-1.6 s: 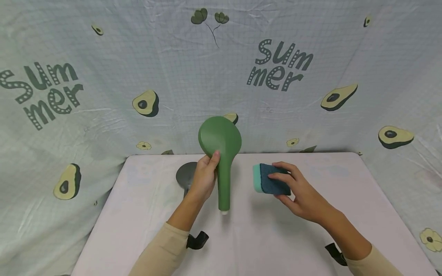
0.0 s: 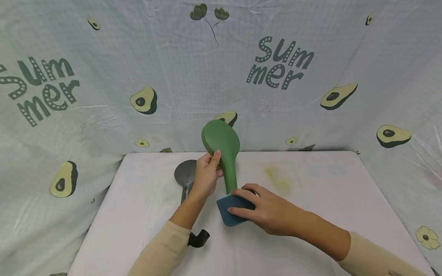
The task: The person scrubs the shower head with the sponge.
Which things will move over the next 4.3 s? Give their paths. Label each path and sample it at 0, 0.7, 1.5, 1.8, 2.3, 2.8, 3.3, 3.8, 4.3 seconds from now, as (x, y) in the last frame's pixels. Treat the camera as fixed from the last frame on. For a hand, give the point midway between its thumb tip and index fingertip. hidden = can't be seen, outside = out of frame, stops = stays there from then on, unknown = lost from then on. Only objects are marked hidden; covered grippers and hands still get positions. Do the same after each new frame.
green shower head: (224, 152) (227, 151) (229, 153) (229, 150) (227, 151) (226, 147) (223, 144) (226, 142) (220, 143)
blue and teal sponge: (235, 209) (237, 185) (240, 179) (237, 203) (237, 191) (244, 169) (248, 179) (249, 169) (252, 197)
left hand: (220, 151) (222, 151) (226, 153) (225, 152) (221, 150) (220, 148) (216, 144) (217, 143) (212, 143)
right hand: (236, 211) (237, 192) (240, 185) (240, 206) (237, 196) (241, 171) (245, 180) (247, 166) (249, 193)

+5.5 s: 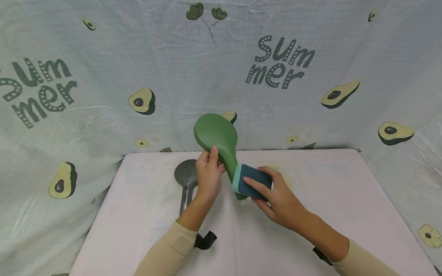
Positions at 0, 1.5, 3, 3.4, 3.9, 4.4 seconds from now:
green shower head: (222, 146) (217, 146) (215, 151) (216, 150) (233, 172) (241, 183)
blue and teal sponge: (251, 182) (237, 205) (246, 207) (269, 191) (280, 185) (291, 181)
left hand: (216, 144) (213, 147) (205, 144) (209, 147) (223, 168) (230, 177)
right hand: (246, 192) (237, 211) (246, 214) (267, 200) (276, 193) (286, 188)

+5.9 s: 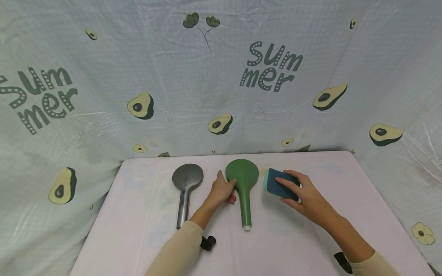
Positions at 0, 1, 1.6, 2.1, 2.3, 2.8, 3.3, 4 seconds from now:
gray shower head: (186, 188) (186, 188) (186, 187) (185, 186) (184, 186) (188, 184) (194, 170) (224, 157)
blue and teal sponge: (281, 184) (263, 190) (260, 194) (261, 195) (262, 194) (264, 190) (266, 183) (254, 162)
left hand: (224, 175) (185, 181) (183, 195) (183, 193) (184, 192) (185, 191) (193, 181) (222, 174)
right hand: (276, 191) (258, 197) (258, 202) (257, 203) (259, 202) (260, 198) (260, 191) (249, 172)

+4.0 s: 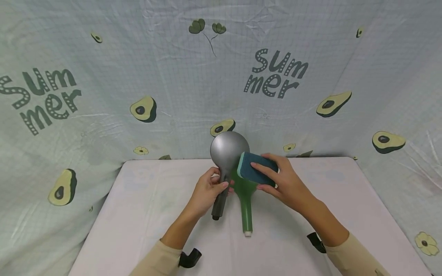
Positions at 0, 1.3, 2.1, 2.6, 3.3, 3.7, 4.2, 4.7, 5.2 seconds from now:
gray shower head: (227, 163) (240, 172) (244, 169) (242, 171) (246, 154) (243, 170) (238, 168) (236, 163) (235, 158)
blue and teal sponge: (257, 169) (247, 161) (254, 147) (249, 159) (242, 171) (253, 151) (249, 163) (264, 143) (245, 171)
left hand: (224, 179) (239, 181) (240, 184) (241, 180) (238, 179) (239, 183) (237, 182) (232, 180) (231, 177)
right hand: (252, 178) (241, 169) (249, 154) (243, 166) (237, 177) (248, 157) (244, 170) (258, 151) (242, 177)

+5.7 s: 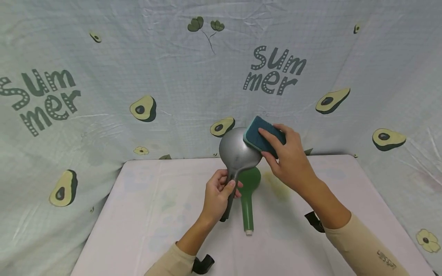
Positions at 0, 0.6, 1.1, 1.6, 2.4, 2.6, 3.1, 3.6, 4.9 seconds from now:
gray shower head: (236, 162) (232, 164) (241, 149) (244, 166) (257, 155) (247, 172) (253, 149) (247, 169) (243, 148)
blue and teal sponge: (263, 137) (248, 157) (242, 166) (260, 139) (240, 174) (254, 151) (244, 165) (261, 139) (239, 166)
left hand: (232, 178) (230, 174) (237, 177) (241, 180) (243, 182) (245, 180) (245, 180) (244, 181) (239, 176)
right hand: (257, 144) (243, 164) (239, 172) (255, 148) (236, 180) (249, 159) (240, 173) (254, 148) (235, 172)

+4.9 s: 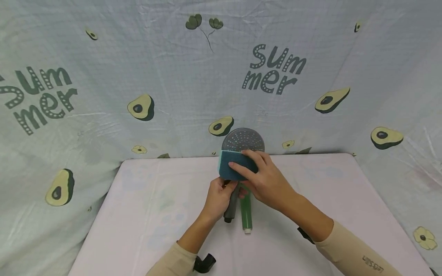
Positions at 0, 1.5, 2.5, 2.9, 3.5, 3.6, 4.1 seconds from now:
gray shower head: (242, 148) (229, 162) (228, 154) (230, 164) (223, 155) (224, 155) (231, 164)
blue and teal sponge: (237, 166) (248, 146) (237, 172) (254, 136) (240, 170) (240, 171) (256, 133)
left hand: (237, 176) (229, 176) (228, 177) (229, 179) (224, 174) (225, 175) (228, 180)
right hand: (233, 172) (244, 154) (235, 179) (252, 145) (238, 177) (239, 178) (253, 137)

